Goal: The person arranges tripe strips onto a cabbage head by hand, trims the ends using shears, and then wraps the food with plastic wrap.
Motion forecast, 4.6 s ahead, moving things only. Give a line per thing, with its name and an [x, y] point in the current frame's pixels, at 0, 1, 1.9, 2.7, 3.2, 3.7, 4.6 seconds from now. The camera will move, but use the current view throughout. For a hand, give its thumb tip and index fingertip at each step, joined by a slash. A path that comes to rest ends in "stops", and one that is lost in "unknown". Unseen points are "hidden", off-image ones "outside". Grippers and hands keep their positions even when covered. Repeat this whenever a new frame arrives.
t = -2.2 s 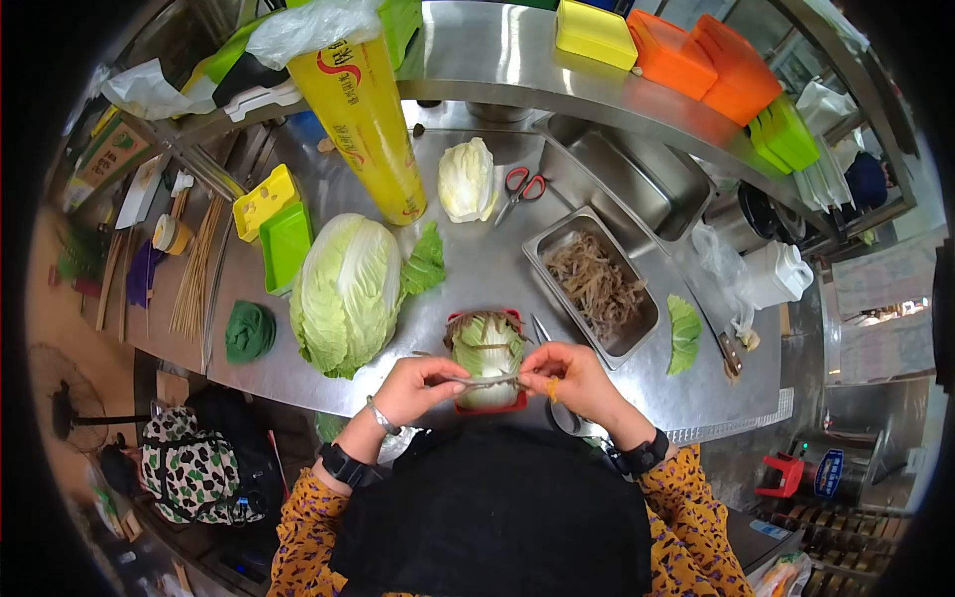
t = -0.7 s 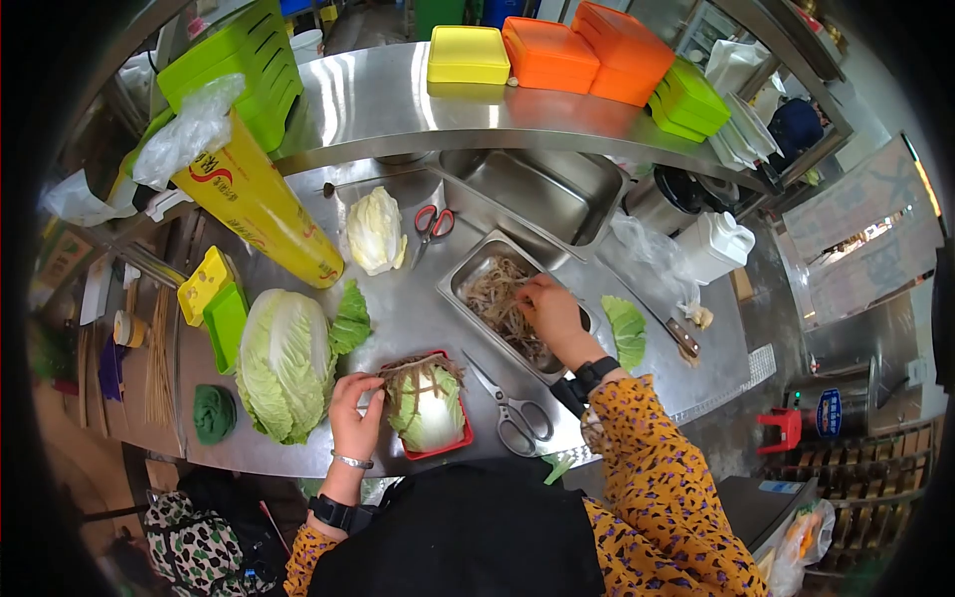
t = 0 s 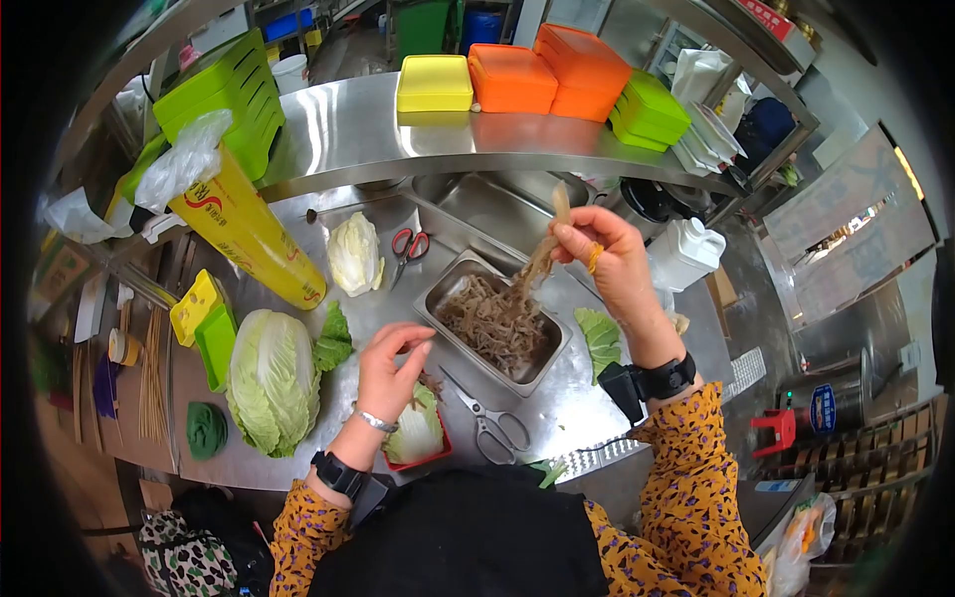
long fringed tripe strip: [540, 260] [507, 307] [561, 359] [670, 462] hidden hidden [536, 362]
left hand: [424, 349]/[426, 334] [471, 264]/[501, 268] [567, 389]/[582, 368] [476, 361]/[477, 358] [453, 361]/[455, 360] [455, 367]/[457, 368] [493, 384]/[497, 364]
right hand: [559, 232]/[553, 227] [546, 301]/[530, 300] [576, 357]/[563, 338] [696, 442]/[679, 457] [666, 450]/[658, 459] [643, 466]/[631, 474] [571, 333]/[522, 327]

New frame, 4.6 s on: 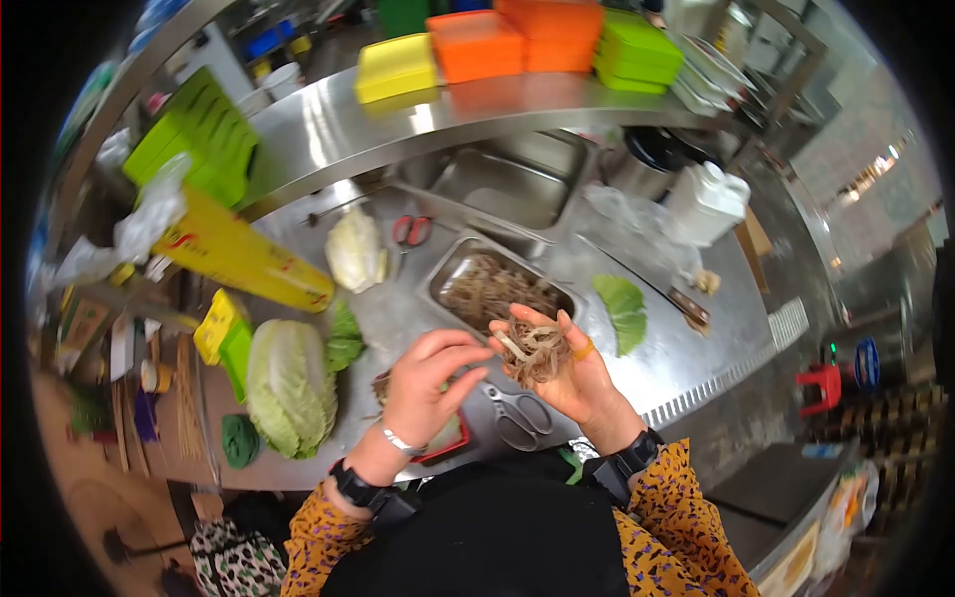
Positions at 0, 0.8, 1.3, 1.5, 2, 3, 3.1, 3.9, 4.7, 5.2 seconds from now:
silver metal shears: [504, 406] [504, 406] [504, 406] [504, 406] [504, 406] [504, 406] [504, 406] [440, 435] [445, 423] [470, 415]
long fringed tripe strip: [533, 346] [377, 418] [380, 432] [399, 427] [406, 422] [403, 380] [405, 381] [401, 385] [407, 377] [407, 377]
left hand: [483, 376]/[484, 355] [318, 426]/[328, 428] [308, 433]/[314, 432] [367, 444]/[356, 434] [390, 440]/[384, 430] [378, 399]/[372, 390] [372, 398]/[371, 392] [379, 410]/[368, 396] [373, 415]/[360, 404] [343, 416]/[359, 406]
right hand: [569, 310]/[515, 308] [410, 393]/[408, 396] [428, 419]/[421, 402] [428, 424]/[421, 406] [443, 408]/[441, 403] [432, 371]/[435, 363] [464, 391]/[469, 381] [434, 455]/[439, 441] [438, 448]/[444, 447] [457, 431]/[443, 402]

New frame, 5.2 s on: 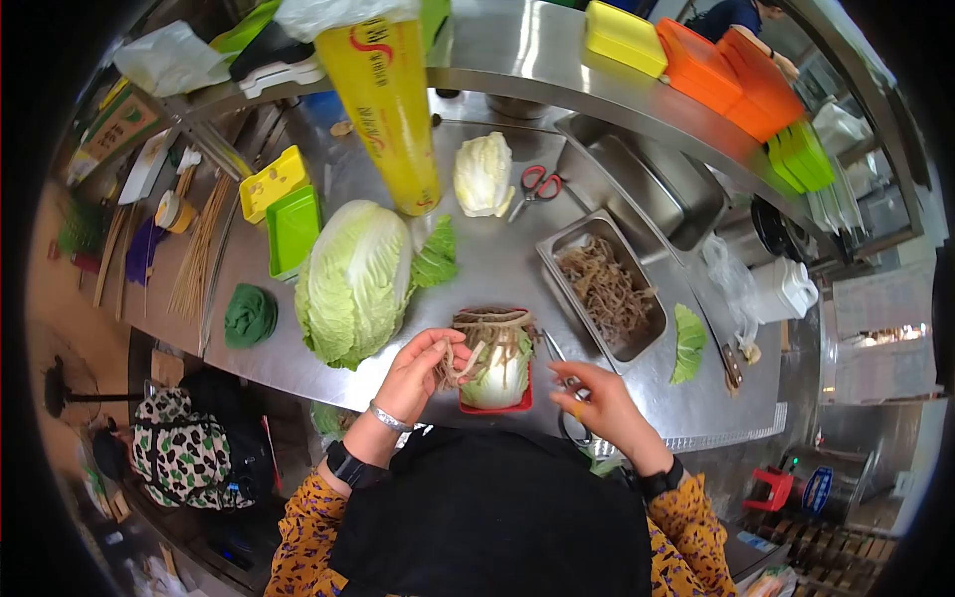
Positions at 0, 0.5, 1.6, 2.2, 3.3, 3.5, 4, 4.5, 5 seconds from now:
short cut tripe strip: [457, 363] [504, 383] [490, 332] stops
fringed tripe strip: hidden hidden hidden [610, 308] [661, 322] [647, 317] [538, 381] [498, 339] [496, 341]
left hand: [442, 342]/[460, 338] [477, 376]/[482, 364] [464, 339]/[466, 334] [456, 339]/[456, 327] [627, 292]/[642, 303] [601, 320]/[614, 314] [481, 388]/[488, 380] [457, 342]/[457, 338] [454, 347]/[456, 339]
right hand: [557, 400]/[554, 366] [540, 393]/[544, 386] [520, 337]/[524, 331] [610, 316]/[612, 308] [710, 300]/[712, 287] [696, 305]/[700, 291] [589, 380]/[589, 372] [539, 343]/[540, 339] [535, 345]/[537, 333]

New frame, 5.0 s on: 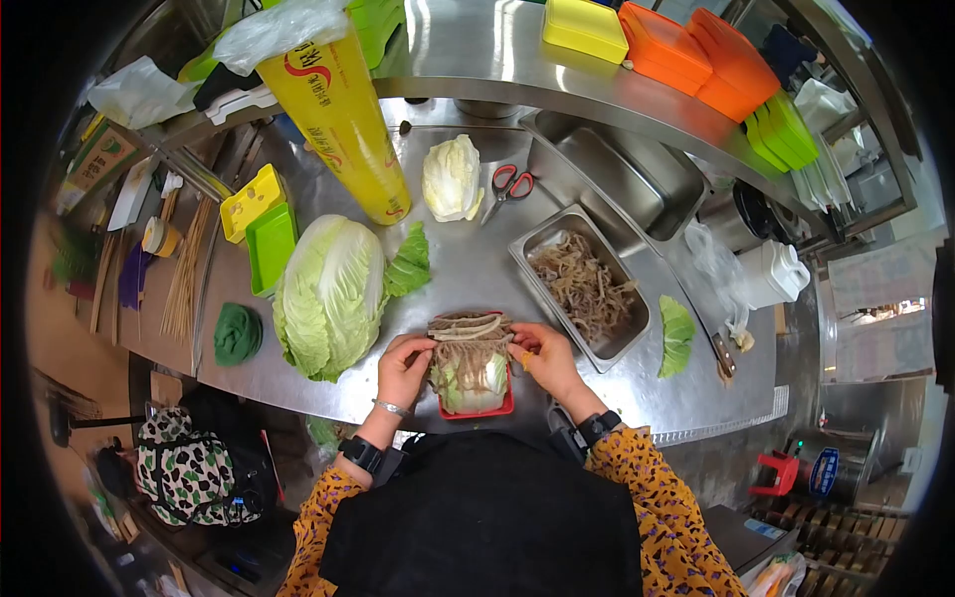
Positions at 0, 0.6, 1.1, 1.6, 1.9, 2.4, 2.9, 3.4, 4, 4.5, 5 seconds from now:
fringed tripe strip: hidden hidden hidden [597, 312] [634, 291] [529, 337] [474, 369] [472, 356] stops
left hand: [431, 354]/[432, 346] [433, 350]/[428, 346] [429, 358]/[427, 349] [415, 352]/[415, 340] [461, 330]/[462, 314] [508, 332]/[519, 317] [437, 375]/[440, 365] [437, 364]/[432, 356] [415, 366]/[417, 352] [424, 362]/[430, 352] [418, 368]/[422, 361]
right hand: [512, 348]/[514, 335] [513, 341]/[517, 336] [542, 350]/[545, 342] [603, 316]/[604, 312] [646, 283]/[644, 280] [553, 351]/[550, 326] [509, 369]/[510, 362] [509, 355]/[513, 352] [599, 297]/[605, 293] [592, 318]/[597, 316] [639, 280]/[640, 271]

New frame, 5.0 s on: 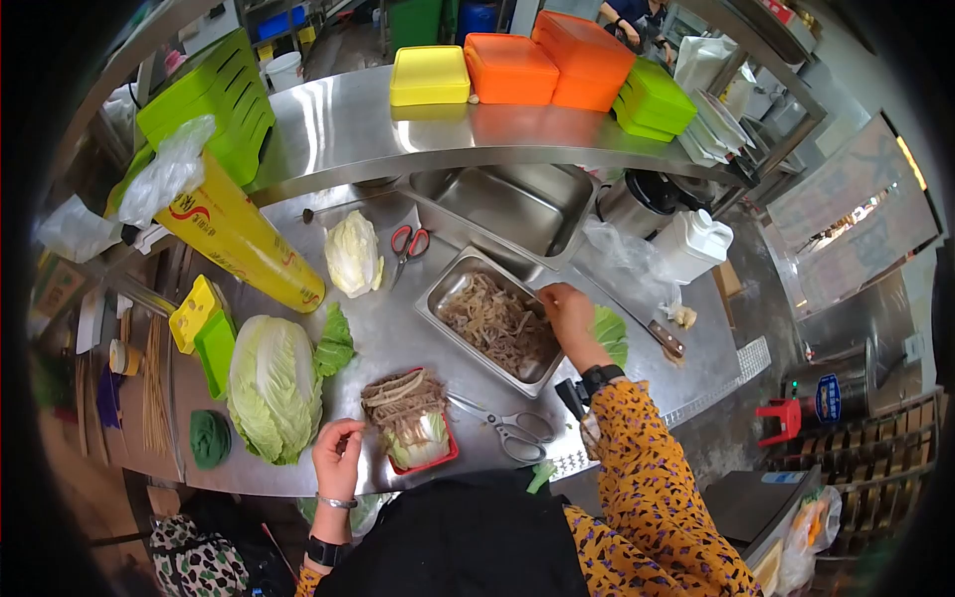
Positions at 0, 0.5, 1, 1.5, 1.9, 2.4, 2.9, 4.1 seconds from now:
fringed tripe strip: hidden hidden [481, 305] [473, 303] [497, 295] [434, 399] [398, 412] [410, 421]
left hand: [357, 435]/[359, 429] [355, 439]/[356, 431] [350, 448]/[352, 441] [357, 438]/[360, 431] [380, 381]/[383, 371] [427, 400]/[432, 375] [371, 426]/[369, 416] [383, 435]/[374, 427]
right hand: [545, 299]/[544, 290] [529, 358]/[521, 349] [491, 304]/[486, 296] [483, 305]/[479, 294] [512, 278]/[502, 275] [448, 395]/[433, 376] [430, 409]/[424, 399] [443, 410]/[445, 404]

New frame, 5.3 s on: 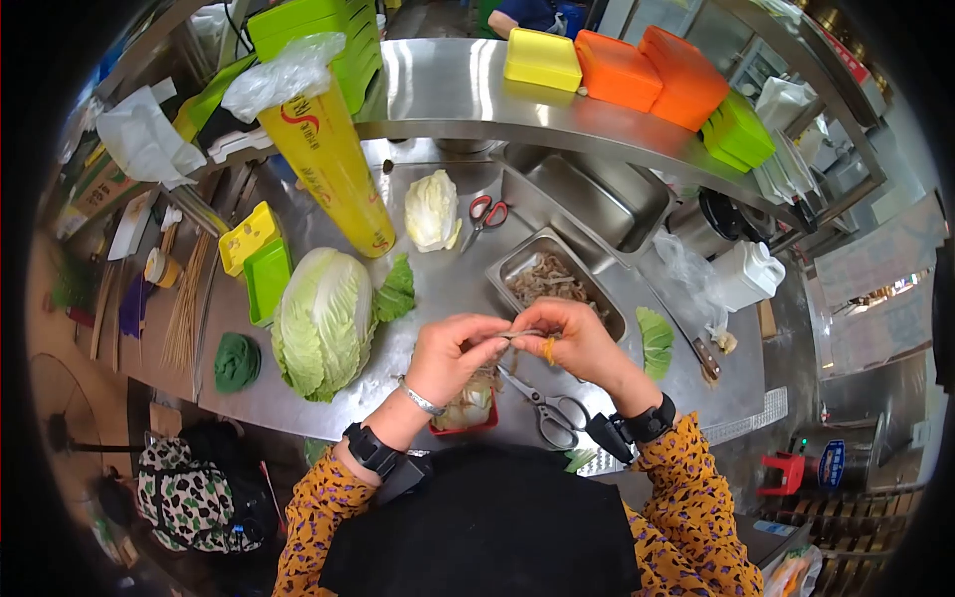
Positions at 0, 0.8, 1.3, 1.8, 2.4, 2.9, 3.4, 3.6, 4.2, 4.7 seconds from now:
fringed tripe strip: [504, 343] [456, 388] [465, 389] [463, 387] [455, 386] stops
small tripe piece: hidden hidden hidden [506, 386] [528, 379] [480, 375] [464, 425] [463, 421] [450, 398] [458, 399]
left hand: [500, 349]/[503, 324] [434, 397]/[431, 391] [431, 395]/[429, 386] [431, 397]/[428, 387] [420, 383]/[420, 366] [463, 384]/[474, 367] [449, 433]/[461, 418] [446, 431]/[450, 419] [430, 401]/[422, 391] [440, 403]/[435, 399]
right hand: [518, 342]/[517, 332] [479, 389]/[484, 382] [511, 385]/[514, 373] [512, 390]/[517, 382] [532, 361]/[530, 362] [497, 363]/[495, 354] [493, 425]/[489, 417] [485, 423]/[485, 415] [474, 395]/[476, 387] [478, 393]/[481, 388]

